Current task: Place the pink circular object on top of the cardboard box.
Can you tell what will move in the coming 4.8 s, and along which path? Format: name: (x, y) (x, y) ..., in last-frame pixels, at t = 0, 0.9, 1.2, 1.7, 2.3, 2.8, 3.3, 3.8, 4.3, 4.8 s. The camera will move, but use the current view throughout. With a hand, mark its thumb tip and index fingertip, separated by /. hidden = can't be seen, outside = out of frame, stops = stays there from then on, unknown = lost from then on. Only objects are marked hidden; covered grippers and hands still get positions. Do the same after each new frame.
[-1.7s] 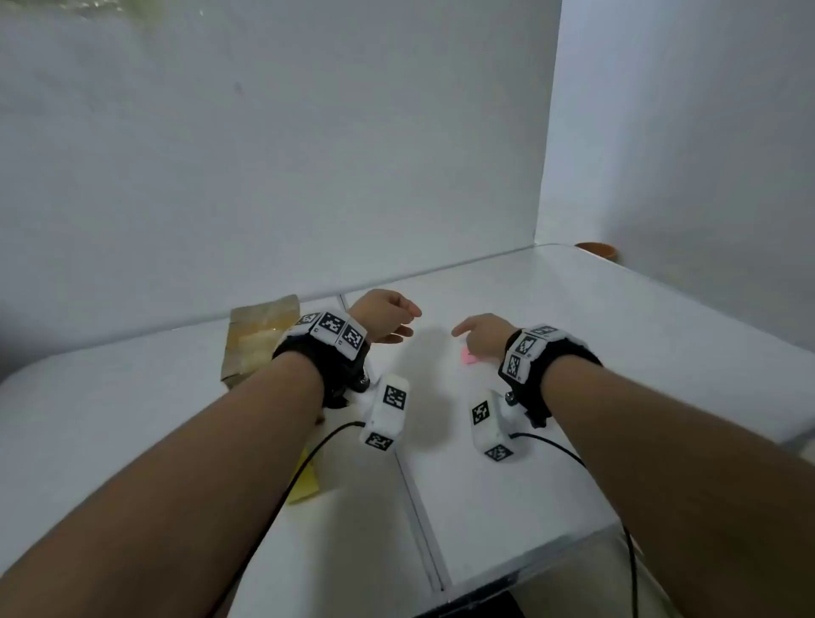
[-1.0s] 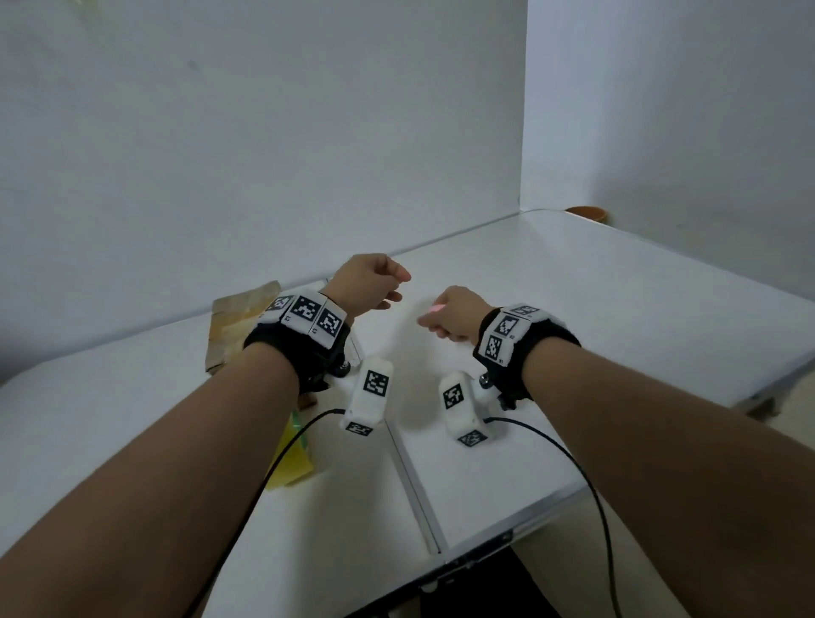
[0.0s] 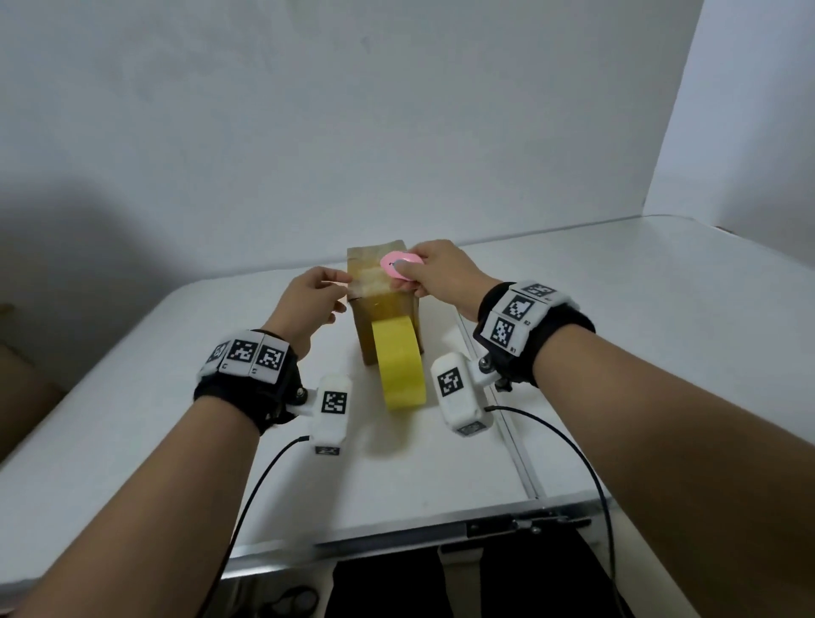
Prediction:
pink oval mini cutter: (401, 264) (397, 291) (398, 292) (395, 303) (396, 307) (393, 310) (388, 313) (394, 316) (393, 317) (389, 247)
yellow tape roll: (399, 363) (399, 370) (398, 369) (394, 370) (390, 372) (386, 373) (386, 373) (378, 375) (341, 372) (305, 334)
left hand: (342, 290)/(352, 281) (394, 333)/(387, 325) (392, 332)/(399, 324) (396, 340)/(402, 328) (395, 332)/(406, 335) (393, 337)/(405, 334) (391, 336)/(399, 335) (379, 345)/(394, 336) (347, 336)/(357, 328) (326, 310)/(320, 288)
right hand: (402, 265)/(396, 271) (394, 292)/(393, 293) (394, 292)/(395, 293) (390, 310)/(385, 305) (391, 313)/(386, 308) (390, 314)/(387, 310) (386, 316)/(394, 324) (395, 313)/(399, 317) (400, 317)/(410, 323) (392, 243)/(393, 241)

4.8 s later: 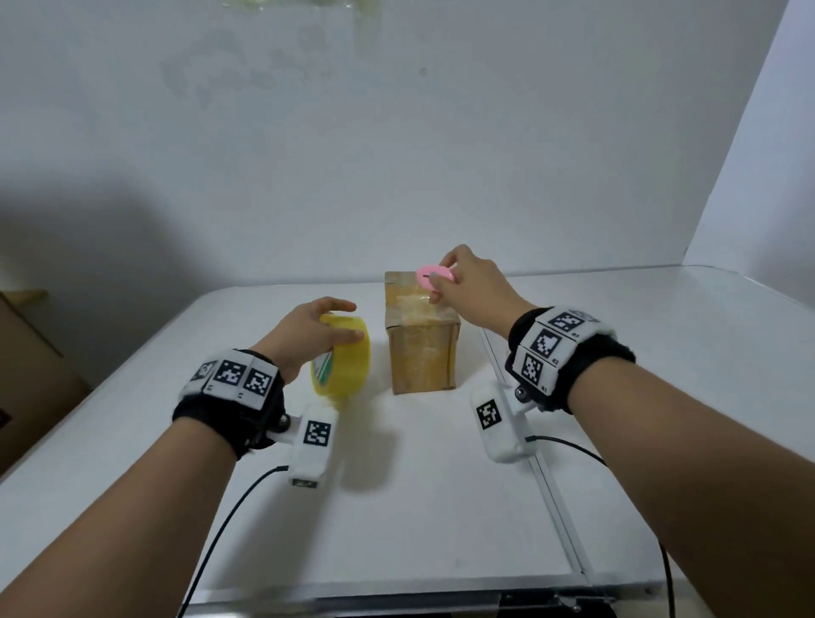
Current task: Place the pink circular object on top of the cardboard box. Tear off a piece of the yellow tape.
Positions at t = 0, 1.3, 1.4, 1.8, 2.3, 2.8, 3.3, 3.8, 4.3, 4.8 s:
pink oval mini cutter: (434, 276) (414, 298) stops
yellow tape roll: (341, 358) (364, 362) (364, 362) (365, 361) (362, 360) (365, 362) (332, 350) (380, 394) (516, 376) (545, 376)
left hand: (363, 334)/(357, 311) (417, 304)/(383, 315) (411, 309)/(382, 316) (407, 313)/(382, 319) (406, 315)/(386, 317) (407, 310)/(381, 317) (330, 305)/(334, 308) (394, 335)/(407, 302) (525, 328)/(519, 306) (563, 334)/(551, 315)
right hand: (438, 273)/(437, 271) (422, 361)/(433, 343) (423, 368)/(436, 342) (398, 346)/(423, 331) (419, 370)/(437, 336) (423, 362)/(433, 343) (449, 371)/(445, 334) (487, 318)/(462, 308) (535, 311)/(529, 327) (567, 323)/(564, 329)

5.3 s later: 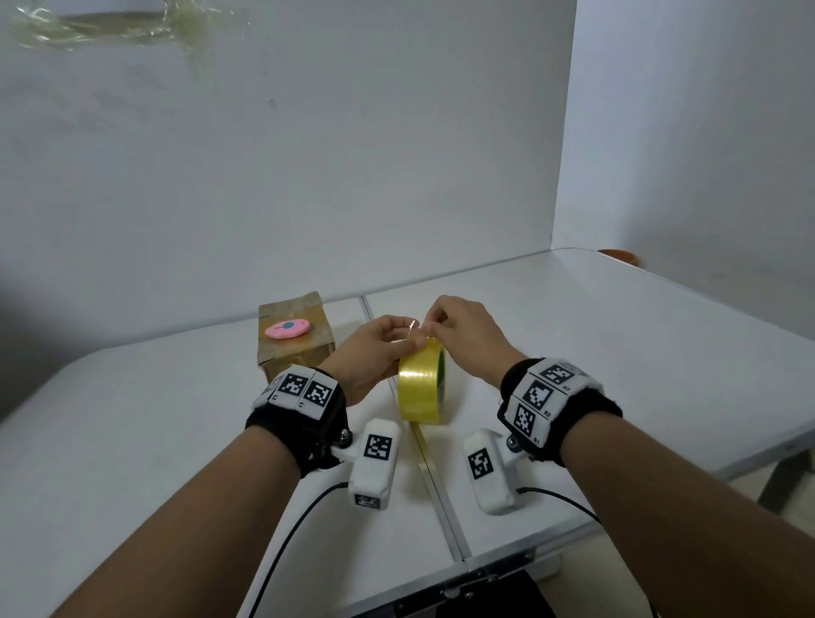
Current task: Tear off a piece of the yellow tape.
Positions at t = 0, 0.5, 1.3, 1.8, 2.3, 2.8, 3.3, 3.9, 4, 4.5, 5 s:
yellow tape roll: (422, 381) (421, 384) (420, 386) (421, 385) (420, 385) (422, 383) (427, 386) (427, 385) (427, 385) (428, 385) (434, 393)
left hand: (425, 341)/(421, 328) (425, 343)/(421, 330) (421, 338)/(417, 319) (402, 330)/(403, 328) (412, 334)/(420, 326) (413, 329)/(417, 331) (411, 335)/(416, 337) (412, 332)/(411, 339) (413, 332)/(412, 341) (416, 339)/(410, 333) (417, 352)/(417, 354)
right hand: (429, 319)/(427, 325) (423, 318)/(420, 323) (430, 331)/(433, 302) (433, 331)/(433, 330) (431, 334)/(423, 325) (434, 331)/(424, 330) (427, 335)/(432, 341) (410, 355)/(412, 354) (409, 354)/(411, 353) (414, 361)/(420, 371) (427, 344)/(433, 356)

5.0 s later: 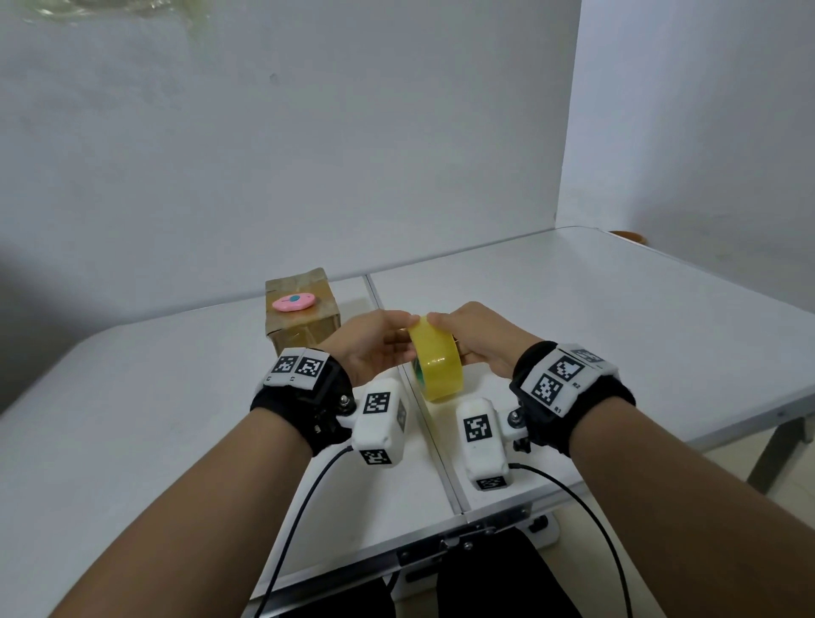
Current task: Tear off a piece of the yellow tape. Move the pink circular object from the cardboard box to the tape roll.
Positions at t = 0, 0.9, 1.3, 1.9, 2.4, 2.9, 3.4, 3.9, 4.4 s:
pink oval mini cutter: (294, 302) (294, 302) (294, 302) (294, 302) (289, 303) (340, 261) (505, 272) (490, 301) (487, 311)
yellow tape roll: (436, 361) (482, 305) (493, 305) stops
left hand: (420, 323)/(420, 324) (406, 297)/(422, 297) (416, 298)/(430, 298) (235, 263)/(255, 258) (208, 317)/(225, 310) (241, 275)/(267, 267) (416, 273)/(433, 266) (440, 285)/(455, 282) (440, 285)/(454, 282)
right hand: (429, 314)/(436, 328) (484, 307)/(490, 315) (478, 318)/(484, 317) (311, 277)/(310, 269) (278, 305)/(293, 304) (328, 263)/(338, 256) (496, 274)/(506, 272) (485, 298)/(505, 297) (491, 312)/(502, 309)

